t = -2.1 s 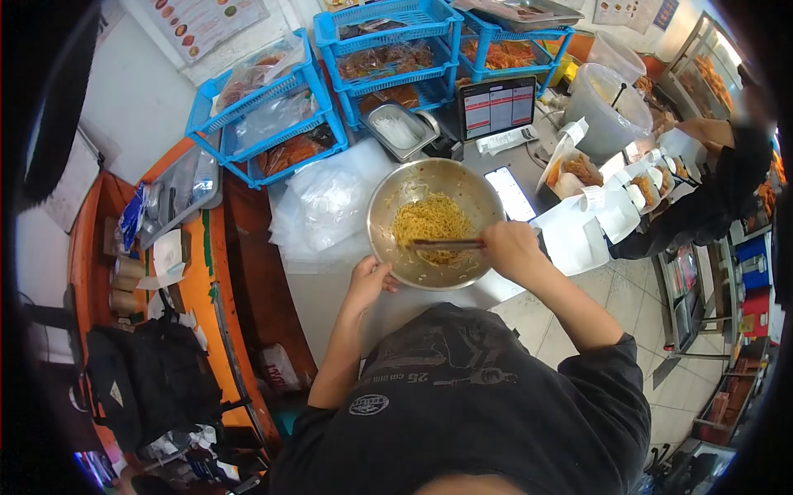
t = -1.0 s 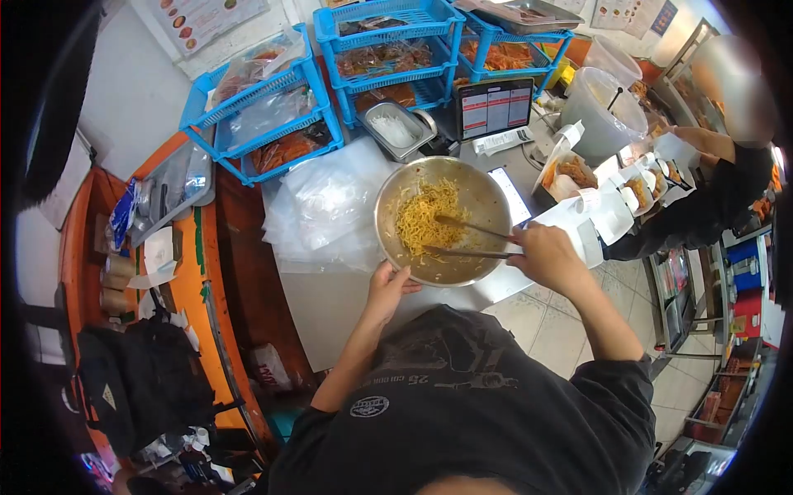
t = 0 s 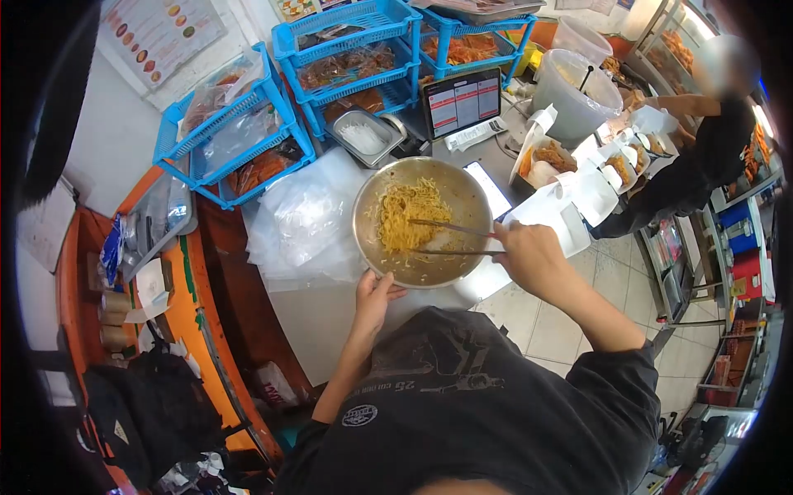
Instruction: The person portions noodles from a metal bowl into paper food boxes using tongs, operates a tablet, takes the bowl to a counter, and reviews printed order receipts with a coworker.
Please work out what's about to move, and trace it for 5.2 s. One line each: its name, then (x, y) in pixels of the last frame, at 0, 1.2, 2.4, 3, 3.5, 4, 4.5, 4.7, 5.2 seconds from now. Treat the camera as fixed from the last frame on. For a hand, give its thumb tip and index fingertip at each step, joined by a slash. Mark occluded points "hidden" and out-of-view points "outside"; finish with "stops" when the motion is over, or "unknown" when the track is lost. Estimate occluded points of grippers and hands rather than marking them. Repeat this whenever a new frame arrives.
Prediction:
paper food box with orange and green lid: hidden hidden (482, 209) (544, 268) (567, 291) (674, 272) (540, 329) (462, 352) (334, 348)
paper food box with orange and green lid: hidden hidden (477, 208) (537, 270) (558, 295) (658, 271) (525, 321) (451, 343) (384, 314)
left hand: (391, 272)/(394, 266) (396, 276)/(399, 274) (485, 227)/(474, 225) (523, 284)/(529, 277) (560, 298)/(558, 273) (660, 279)/(667, 255) (516, 353)/(510, 327) (427, 371)/(431, 348) (321, 342)/(319, 333)
right hand: (499, 256)/(503, 237) (492, 269)/(497, 260) (538, 304)/(535, 305) (546, 287)/(559, 285) (566, 296)/(570, 294) (688, 275)/(711, 255) (550, 324)/(553, 286) (485, 346)/(477, 321) (407, 317)/(395, 299)

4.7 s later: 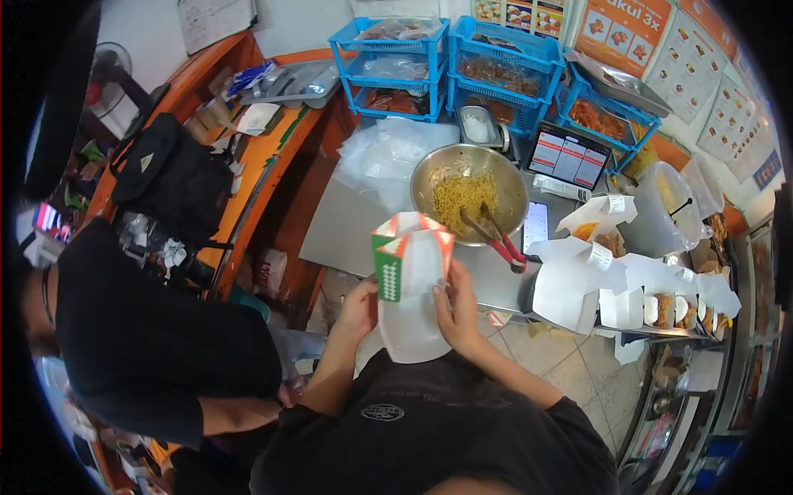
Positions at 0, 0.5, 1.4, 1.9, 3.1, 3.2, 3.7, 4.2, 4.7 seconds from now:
paper food box with orange and green lid: (414, 285) (339, 235) (342, 223) (338, 223) (344, 214) (343, 216) (339, 213) (334, 214) (333, 216)
paper food box with orange and green lid: (414, 285) (390, 236) (399, 234) (374, 236) (393, 213) stops
left hand: (379, 277)/(397, 270) (334, 224)/(339, 217) (332, 218)/(331, 207) (331, 211)/(328, 194) (329, 218)/(320, 190) (333, 215)/(323, 190) (327, 219)/(330, 202) stops
right hand: (432, 290)/(442, 265) (402, 243)/(406, 222) (404, 233)/(407, 223) (386, 221)/(390, 199) (487, 257)/(507, 218) (491, 248)/(517, 212) (539, 158)/(565, 167) (535, 164)/(547, 172) (541, 156)/(566, 164)

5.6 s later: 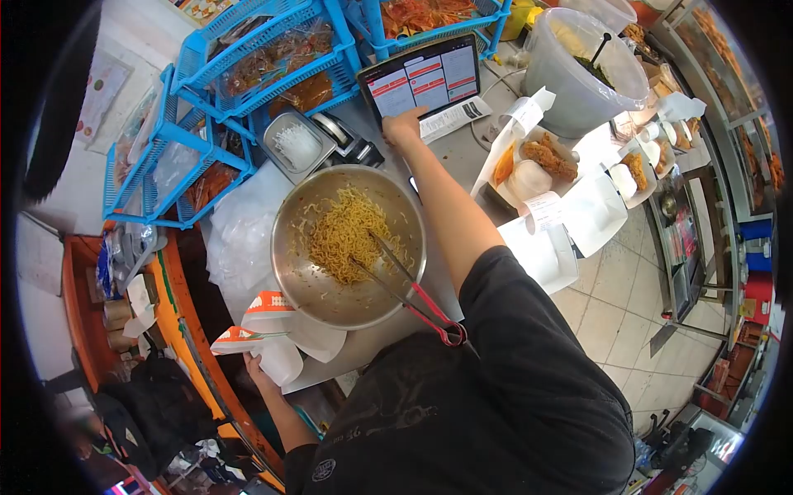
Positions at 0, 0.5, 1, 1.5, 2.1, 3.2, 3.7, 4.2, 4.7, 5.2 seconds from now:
right hand: (390, 119)/(427, 106) (383, 125)/(424, 107) (367, 117)/(409, 85) (382, 118)/(427, 98) (371, 118)/(417, 96) unknown

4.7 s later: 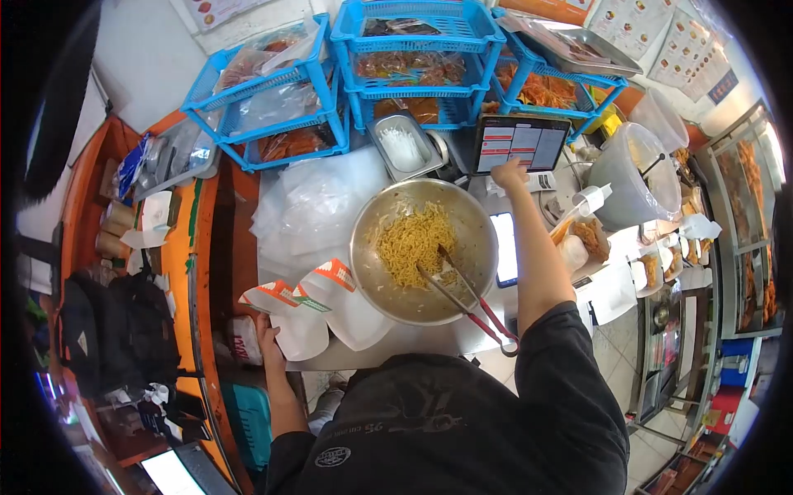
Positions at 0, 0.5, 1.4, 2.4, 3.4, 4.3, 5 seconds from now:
right hand: (494, 170)/(517, 161) (465, 150)/(495, 148) (473, 165)/(506, 157) (474, 157)/(507, 142) (481, 165)/(509, 164) (476, 164)/(509, 154) (476, 150)/(510, 131)

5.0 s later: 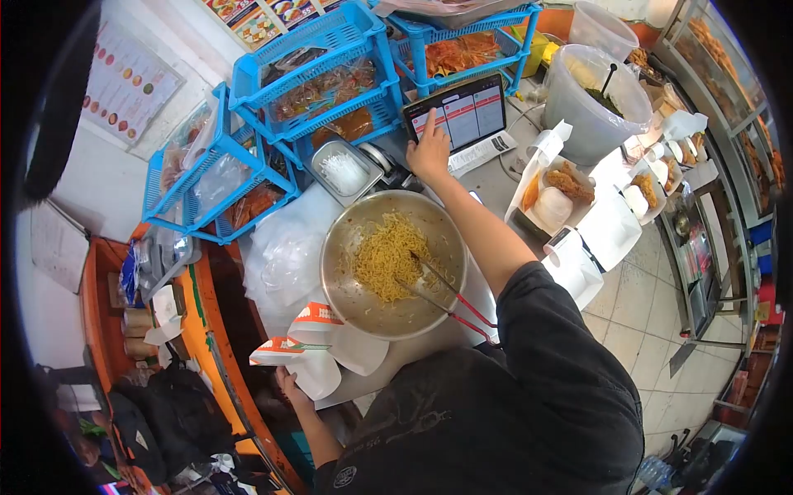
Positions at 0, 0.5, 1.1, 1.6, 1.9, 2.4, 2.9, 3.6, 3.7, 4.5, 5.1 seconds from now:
metal tongs with red handles: (451, 302) (451, 302) (451, 302) (451, 302) (438, 290) (420, 264) (413, 256) (430, 255) (436, 239) (440, 262) (449, 199)
paper food box with orange and green lid: (302, 364) (302, 364) (302, 364) (303, 359) (296, 367) (296, 367) (297, 364) (264, 367) (242, 371) (271, 360) (259, 350)
right hand: (411, 144)/(436, 111) (416, 150)/(447, 119) (390, 129)/(426, 99) (427, 325)/(420, 290) (446, 321)/(449, 294) (437, 289)/(435, 265) (431, 273)/(425, 258) (466, 298)/(453, 276) (486, 300)/(471, 267) (458, 283)/(455, 268) (549, 318)/(533, 263)

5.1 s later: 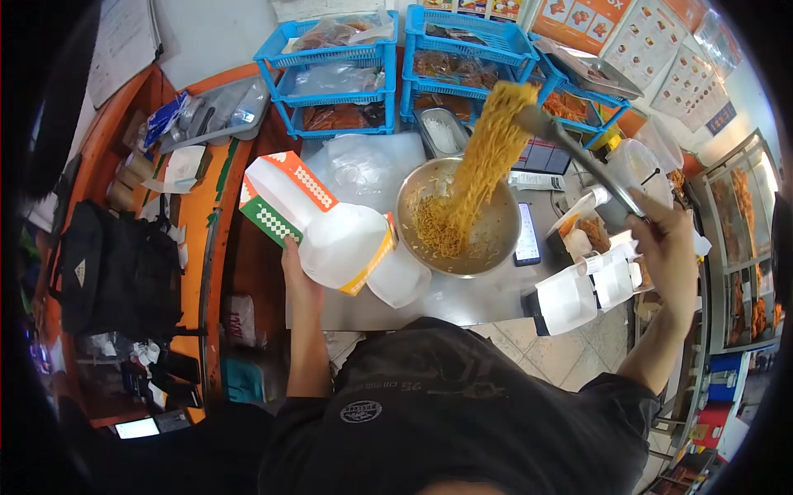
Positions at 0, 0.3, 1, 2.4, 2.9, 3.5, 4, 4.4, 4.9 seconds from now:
metal tongs with red handles: (585, 161) (636, 108) (706, 34) (525, 211) (543, 200) (512, 234) (553, 176) (567, 158) (472, 238)
paper food box with orange and green lid: (317, 223) (303, 216) (421, 192) (402, 184) (434, 188) (410, 169) (414, 180) (414, 185) (320, 187)
left hand: (284, 237)/(300, 218) (271, 232)/(280, 217) (399, 181)/(397, 187) (368, 186)/(384, 191) (402, 185)/(410, 189) (373, 173)/(387, 182) (378, 185)/(393, 186) (378, 191)/(390, 195) (287, 203)/(301, 193)
right hand: (634, 221)/(632, 192) (679, 195)/(677, 156) (743, 113)/(736, 81) (554, 233)/(554, 215) (579, 246)/(584, 210) (543, 262)/(545, 236) (611, 215)/(609, 194) (650, 190)/(628, 141) (489, 262)/(504, 252)

